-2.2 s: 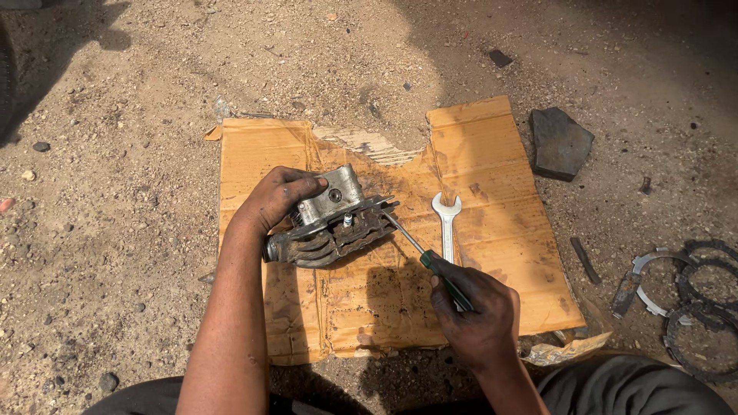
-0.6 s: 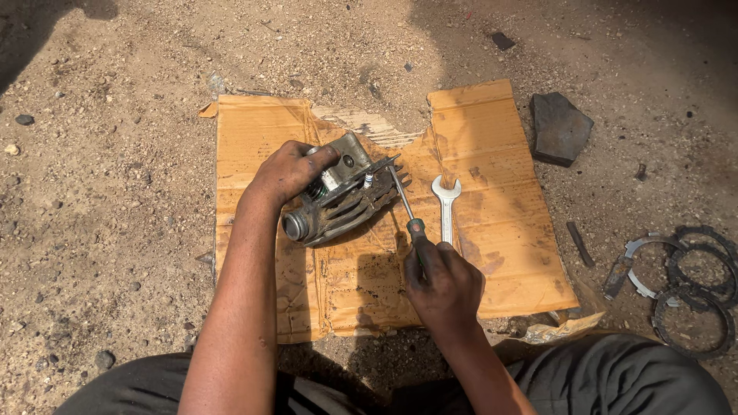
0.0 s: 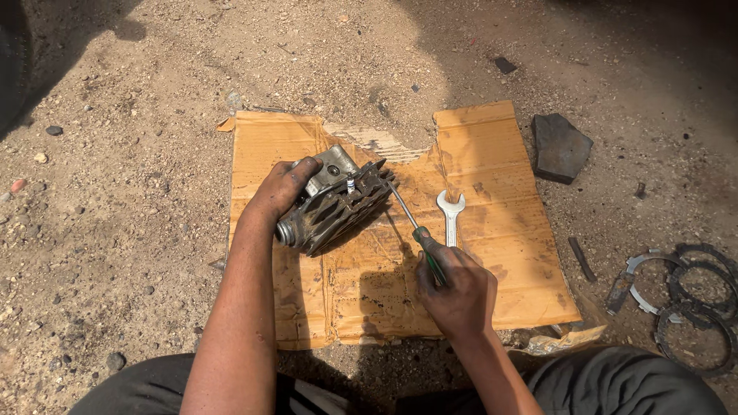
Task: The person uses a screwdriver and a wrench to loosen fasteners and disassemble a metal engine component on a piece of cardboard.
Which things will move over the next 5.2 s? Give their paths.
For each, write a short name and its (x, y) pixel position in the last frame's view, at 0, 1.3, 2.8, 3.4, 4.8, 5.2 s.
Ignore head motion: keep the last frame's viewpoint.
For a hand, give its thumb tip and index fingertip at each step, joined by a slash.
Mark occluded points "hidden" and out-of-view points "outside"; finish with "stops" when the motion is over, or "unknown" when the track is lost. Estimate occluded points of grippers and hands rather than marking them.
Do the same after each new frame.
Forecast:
finned metal cylinder head: (334, 202) (334, 202) (340, 220) (339, 214) (336, 222) (341, 223)
green-handled screwdriver: (421, 234) (429, 232) (424, 229) (443, 200) (457, 199) (466, 202)
left hand: (317, 161)/(302, 170) (320, 167)/(306, 172) (332, 189)/(341, 175) (330, 181)/(332, 173) (325, 196)/(331, 180) (329, 197)/(337, 179)
right hand: (423, 259)/(423, 232) (435, 251)/(442, 229) (450, 202)/(445, 218) (490, 156)/(480, 181) (471, 152)/(468, 154) (544, 155)/(544, 153)

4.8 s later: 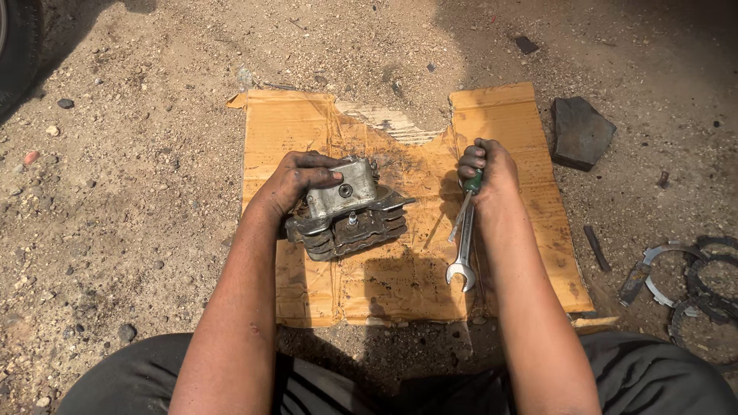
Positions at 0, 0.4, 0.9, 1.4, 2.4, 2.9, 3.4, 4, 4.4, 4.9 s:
green-handled screwdriver: (470, 190) (482, 193) (457, 196) (422, 208) (463, 202) (459, 203) (445, 204) (462, 197) (472, 193) (434, 197)
left hand: (336, 183)/(342, 167) (340, 184)/(348, 166) (339, 182)/(346, 165) (338, 180)/(343, 164) (338, 168)/(338, 163) (344, 176)/(343, 165) (344, 175)/(344, 166) (347, 175)/(349, 163) (344, 173)/(347, 165) (344, 170)/(347, 162)
right hand: (487, 141)/(484, 143) (568, 145)/(568, 143) (530, 152)/(540, 147) (463, 214)/(462, 203) (556, 167)/(525, 184) (551, 173)/(518, 193) (533, 177)/(503, 192) (410, 217)/(408, 221) (582, 167)/(540, 180) (524, 162)/(498, 176)

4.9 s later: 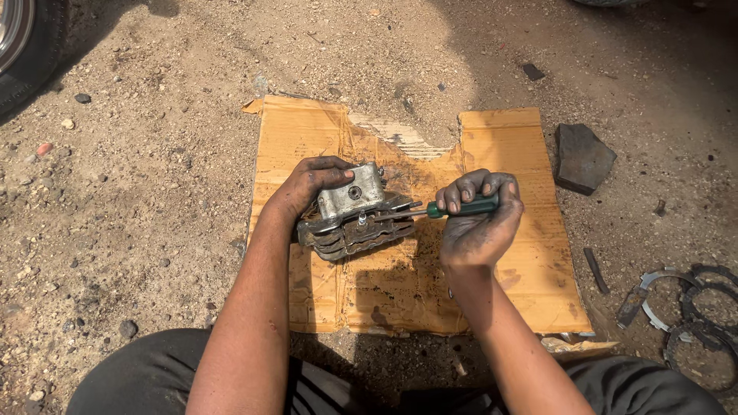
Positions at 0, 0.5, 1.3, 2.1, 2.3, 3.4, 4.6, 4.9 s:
finned metal cylinder head: (356, 212) (353, 218) (379, 219) (401, 242) (398, 238) (393, 214) stops
green-handled screwdriver: (436, 210) (429, 218) (405, 222) (492, 231) (493, 231) (517, 263) (465, 233) (452, 235)
left hand: (349, 180)/(351, 173) (349, 181)/(352, 173) (398, 186)/(379, 175) (417, 215)/(395, 188) (414, 210)/(393, 184) (405, 173)/(379, 153) stops
right hand: (521, 182)/(497, 193) (512, 197)/(482, 206) (447, 205)/(433, 208) (585, 200)/(551, 203) (588, 194)/(556, 196) (494, 237)/(519, 221) (475, 243)/(493, 232) (456, 243)/(468, 236)

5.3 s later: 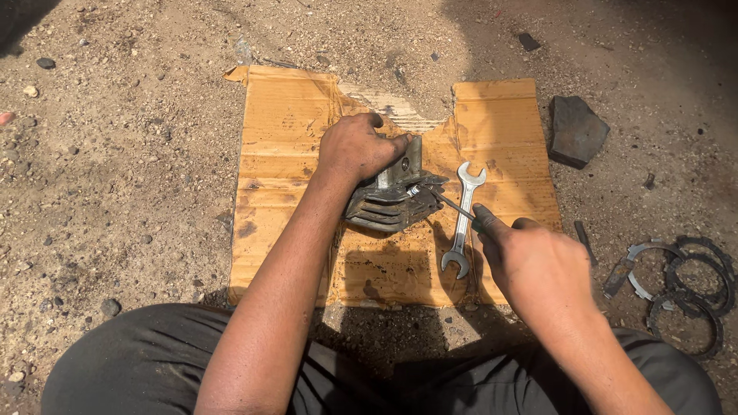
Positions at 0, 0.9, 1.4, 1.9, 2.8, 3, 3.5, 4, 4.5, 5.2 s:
green-handled screwdriver: (476, 220) (454, 216) (461, 221) (458, 218) (459, 233) (473, 239) (473, 239) (468, 237) (465, 200) (477, 223)
left hand: (407, 143)/(376, 129) (412, 146)/(380, 138) (413, 147)/(380, 136) (413, 147)/(378, 133) (412, 163)/(385, 132) (411, 163)/(385, 133) (413, 157)/(388, 127) (411, 156)/(386, 126) (399, 139)/(359, 92) (406, 150)/(370, 90)
right hand: (488, 243)/(490, 227) (473, 245)/(466, 229) (482, 258)/(466, 222) (477, 251)/(468, 228) (470, 252)/(465, 238) (491, 263)/(488, 252) (486, 262)/(483, 247) (478, 250)/(471, 232) (478, 228)/(470, 193) (486, 245)/(481, 215)

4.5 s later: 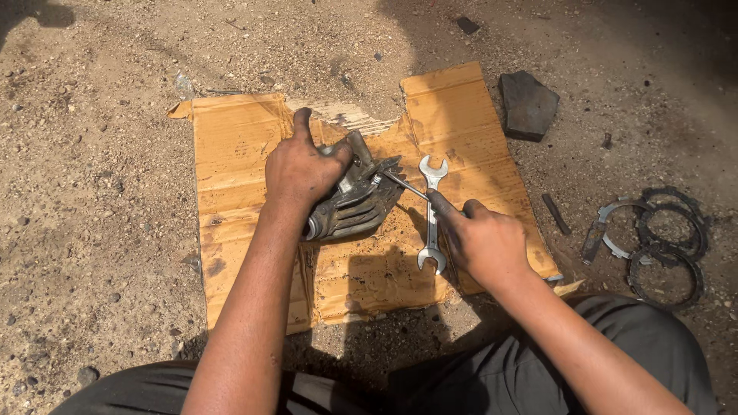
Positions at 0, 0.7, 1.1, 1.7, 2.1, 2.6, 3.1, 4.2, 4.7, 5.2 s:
finned metal cylinder head: (353, 191) (352, 200) (353, 201) (357, 197) (358, 202) (356, 202) (350, 194) (328, 195) stops
green-handled screwdriver: (430, 199) (443, 222) (431, 226) (422, 219) (420, 225) (442, 221) (456, 205) (434, 209) (436, 212) (440, 187)
left hand: (351, 150)/(304, 109) (360, 159)/(316, 105) (368, 160)/(321, 106) (365, 161)/(322, 104) (368, 164)/(327, 108) (365, 164)/(324, 107) (351, 159)/(315, 101) (320, 160)/(282, 109) (319, 166)/(288, 110) (315, 162)/(286, 121)
right hand: (448, 226)/(434, 192) (455, 244)/(446, 214) (457, 249)/(439, 222) (445, 245)/(433, 220) (450, 245)/(439, 230) (455, 254)/(447, 218) (465, 222)/(456, 200) (442, 227)/(440, 208) (439, 223)/(438, 209) (438, 201)/(433, 174)

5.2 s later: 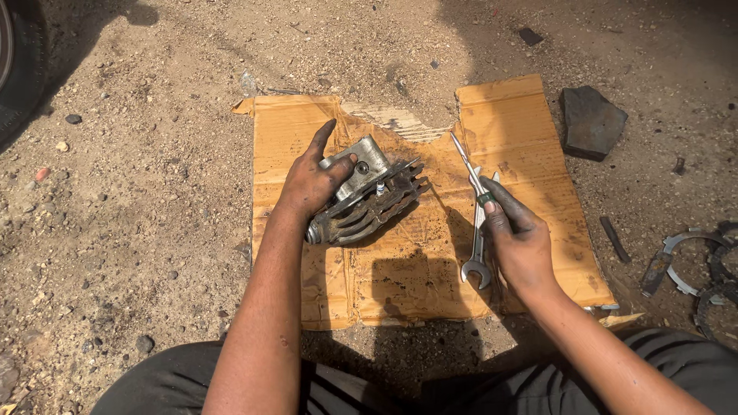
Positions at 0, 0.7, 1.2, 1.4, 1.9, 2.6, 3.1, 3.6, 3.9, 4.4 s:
finned metal cylinder head: (367, 194) (363, 206) (370, 214) (377, 214) (366, 221) stops
green-handled screwdriver: (483, 196) (472, 223) (507, 210) (496, 222) (473, 230) (449, 224) (450, 226) (451, 228) (459, 214) (524, 190)
left hand: (358, 163)/(332, 121) (364, 176)/(334, 117) (390, 200)/(362, 113) (392, 194)/(351, 123) (385, 206)/(362, 131) (385, 208)/(367, 130) (386, 208)/(367, 131) stops
right hand: (479, 209)/(476, 182) (475, 240)/(466, 217) (527, 231)/(505, 204) (517, 238)/(497, 213) (485, 240)/(469, 223) (450, 227)/(455, 220) (454, 230)/(453, 222) (454, 232)/(452, 225) (467, 214)/(470, 207) (527, 188)/(529, 138)

